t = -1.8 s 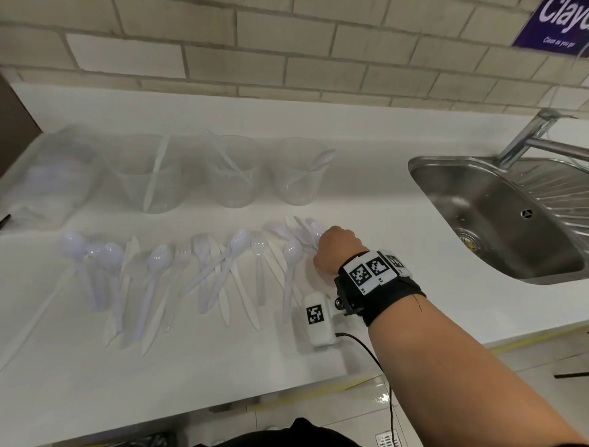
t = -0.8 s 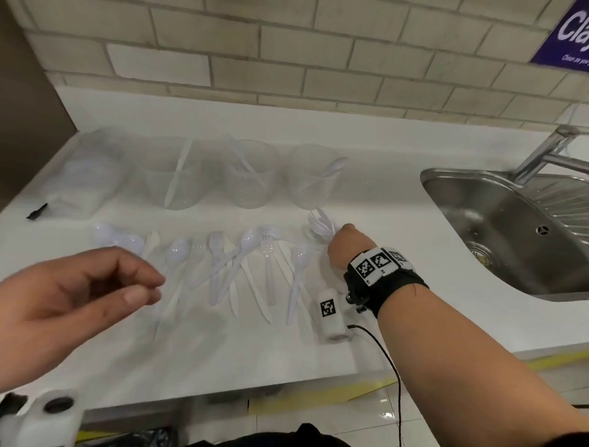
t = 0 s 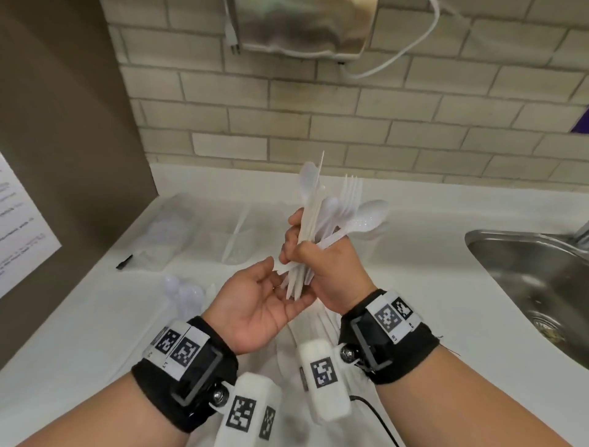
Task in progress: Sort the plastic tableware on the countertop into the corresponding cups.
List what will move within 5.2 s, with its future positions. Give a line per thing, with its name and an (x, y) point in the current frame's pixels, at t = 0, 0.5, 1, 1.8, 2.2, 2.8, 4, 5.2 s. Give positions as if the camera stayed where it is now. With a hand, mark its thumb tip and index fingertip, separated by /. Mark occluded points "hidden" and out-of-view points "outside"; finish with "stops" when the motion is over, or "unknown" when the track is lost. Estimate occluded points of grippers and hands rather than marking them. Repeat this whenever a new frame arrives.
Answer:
bunch of white plastic cutlery: (324, 226) (280, 237) (229, 236) (219, 245) (210, 248) (197, 251) (229, 255) (269, 252)
few white plastic knives: hidden hidden hidden (234, 236) (240, 263) (244, 198) (235, 226) (235, 226)
white plastic fork: hidden hidden hidden hidden hidden (210, 248) (278, 221) hidden
left hand: (272, 258)/(304, 265) (297, 250)/(297, 250) (253, 229)/(255, 251) (248, 262)/(255, 244) (227, 245)/(241, 256) (210, 255)/(220, 251) (240, 258)/(253, 259) (285, 258)/(289, 266)
right hand: (292, 251)/(289, 227) (275, 294)/(257, 275) (239, 302)/(233, 294) (221, 241)/(238, 249) (242, 223)/(242, 232) (239, 183)/(246, 182) (291, 200)/(284, 200) (282, 212)/(273, 229)

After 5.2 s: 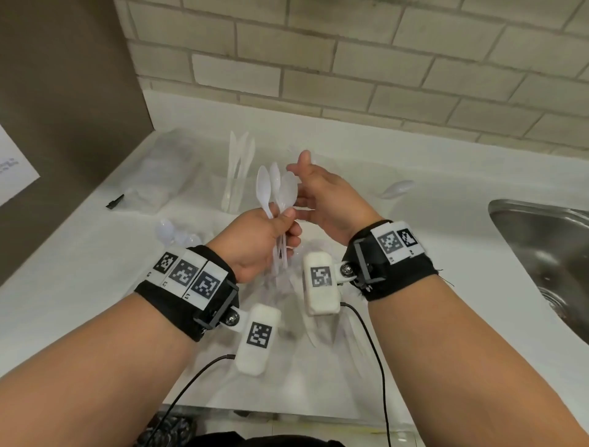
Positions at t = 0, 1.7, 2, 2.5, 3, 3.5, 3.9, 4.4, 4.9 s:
bunch of white plastic cutlery: (277, 203) hidden (369, 188) stops

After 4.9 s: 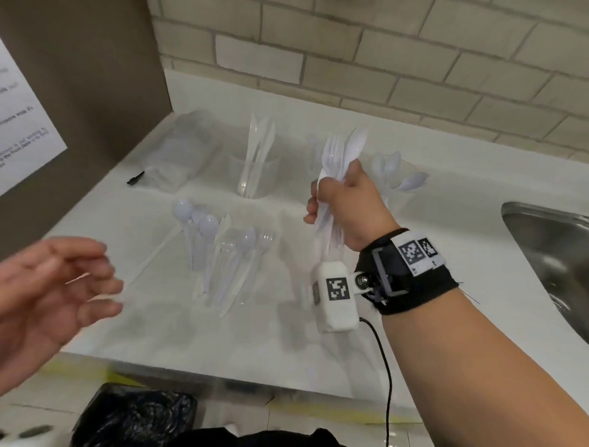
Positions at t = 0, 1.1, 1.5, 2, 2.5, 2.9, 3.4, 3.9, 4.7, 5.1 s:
bunch of white plastic cutlery: hidden (325, 134) (318, 168) (290, 198) (262, 187) (261, 183) (262, 190) (280, 188) (209, 182) (212, 179)
few white plastic knives: hidden hidden hidden hidden (271, 182) (270, 197) (320, 171) (304, 130) (281, 78) (263, 146)

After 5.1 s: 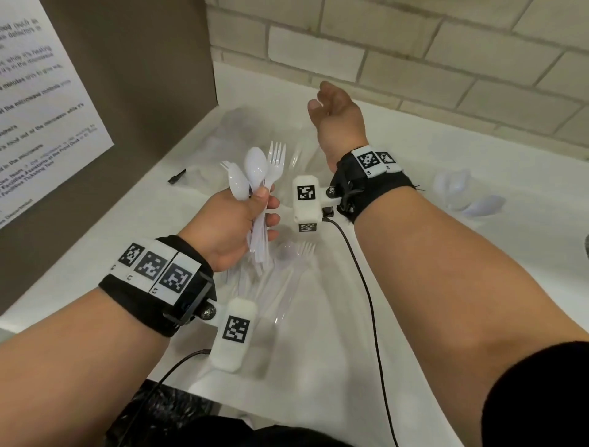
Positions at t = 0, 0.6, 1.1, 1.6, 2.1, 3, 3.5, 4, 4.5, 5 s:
bunch of white plastic cutlery: (257, 192) (309, 210) (322, 219) (313, 219) (322, 215) (318, 210) (323, 204) (363, 209) (411, 238) (552, 155)
few white plastic forks: (272, 175) (349, 187) (374, 204) (382, 201) (359, 194) (436, 104) (387, 175) stops
left hand: (267, 186)/(276, 189) (323, 195)/(336, 198) (334, 211)/(343, 203) (327, 216)/(331, 223) (335, 239)/(316, 214) (323, 207)/(322, 216) (331, 205)/(331, 212) (365, 212)/(368, 223) (395, 237)/(397, 271) (348, 289)/(355, 291)
right hand: (310, 105)/(320, 89) (370, 158)/(359, 168) (346, 197)/(350, 202) (393, 177)/(381, 182) (333, 203)/(340, 206) (426, 98)/(445, 70) (375, 133)/(394, 125) (362, 175)/(368, 156) (404, 211)/(389, 212) outside/(584, 90)

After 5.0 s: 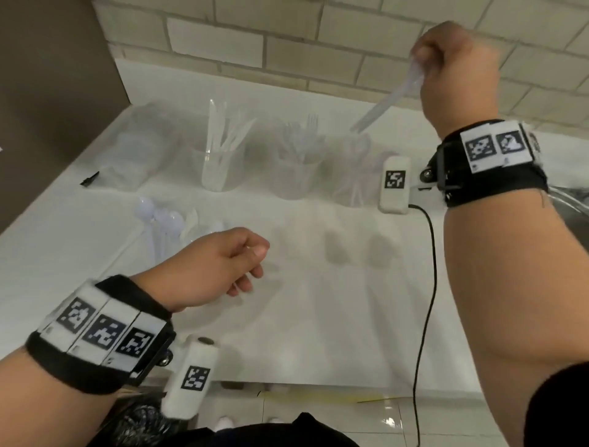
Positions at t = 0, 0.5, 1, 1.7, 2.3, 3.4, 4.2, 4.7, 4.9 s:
bunch of white plastic cutlery: (391, 100) (357, 162) stops
bunch of white plastic cutlery: (173, 229) (173, 229) (173, 229) (153, 240) (172, 238) (213, 191) (211, 169) (210, 186) (197, 201)
left hand: (263, 245)/(272, 247) (166, 233)/(182, 235) (136, 230)/(116, 228) (165, 245)/(163, 254) (164, 236)/(184, 209) (145, 194)/(151, 184) (210, 204)/(246, 225) (216, 173)/(240, 183) (247, 211)/(251, 198)
right hand: (434, 50)/(416, 49) (363, 127)/(363, 122) (218, 239)/(240, 255) (165, 266)/(198, 235) (210, 247)/(211, 224) (210, 200)/(213, 185) (199, 185)/(202, 161) (200, 216)/(201, 202) (198, 242)/(186, 228)

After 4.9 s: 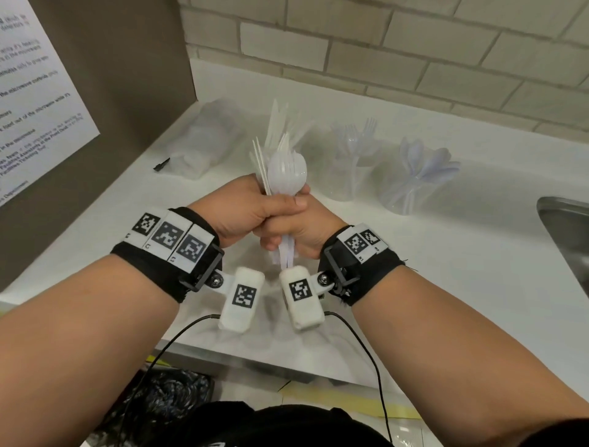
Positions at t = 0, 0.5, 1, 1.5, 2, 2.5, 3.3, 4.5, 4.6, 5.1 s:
bunch of white plastic cutlery: (283, 189) (266, 173) (260, 176) (272, 181) (273, 184) (273, 183) (270, 182) (283, 161) (290, 165) (304, 176)
few white plastic knives: hidden hidden hidden (288, 157) (299, 154) (359, 100) (316, 126) (279, 125) stops
white plastic fork: hidden hidden hidden hidden hidden hidden hidden (297, 154) (303, 156) (321, 188)
left hand: (310, 206)/(312, 194) (292, 177)/(298, 188) (277, 185)/(272, 193) (272, 190)/(264, 187) (277, 194)/(263, 189) (269, 195)/(259, 194) (271, 188)/(258, 189) (290, 173)/(286, 182) (302, 174)/(300, 182) (317, 171)/(321, 177)
right hand: (259, 230)/(249, 216) (253, 238)/(248, 235) (285, 131)/(278, 138) (293, 136)/(290, 145) (321, 128)/(311, 135) (377, 86)/(365, 85) (331, 101)/(330, 103) (318, 103)/(314, 115) (320, 119)/(325, 142) (330, 163)/(318, 173)

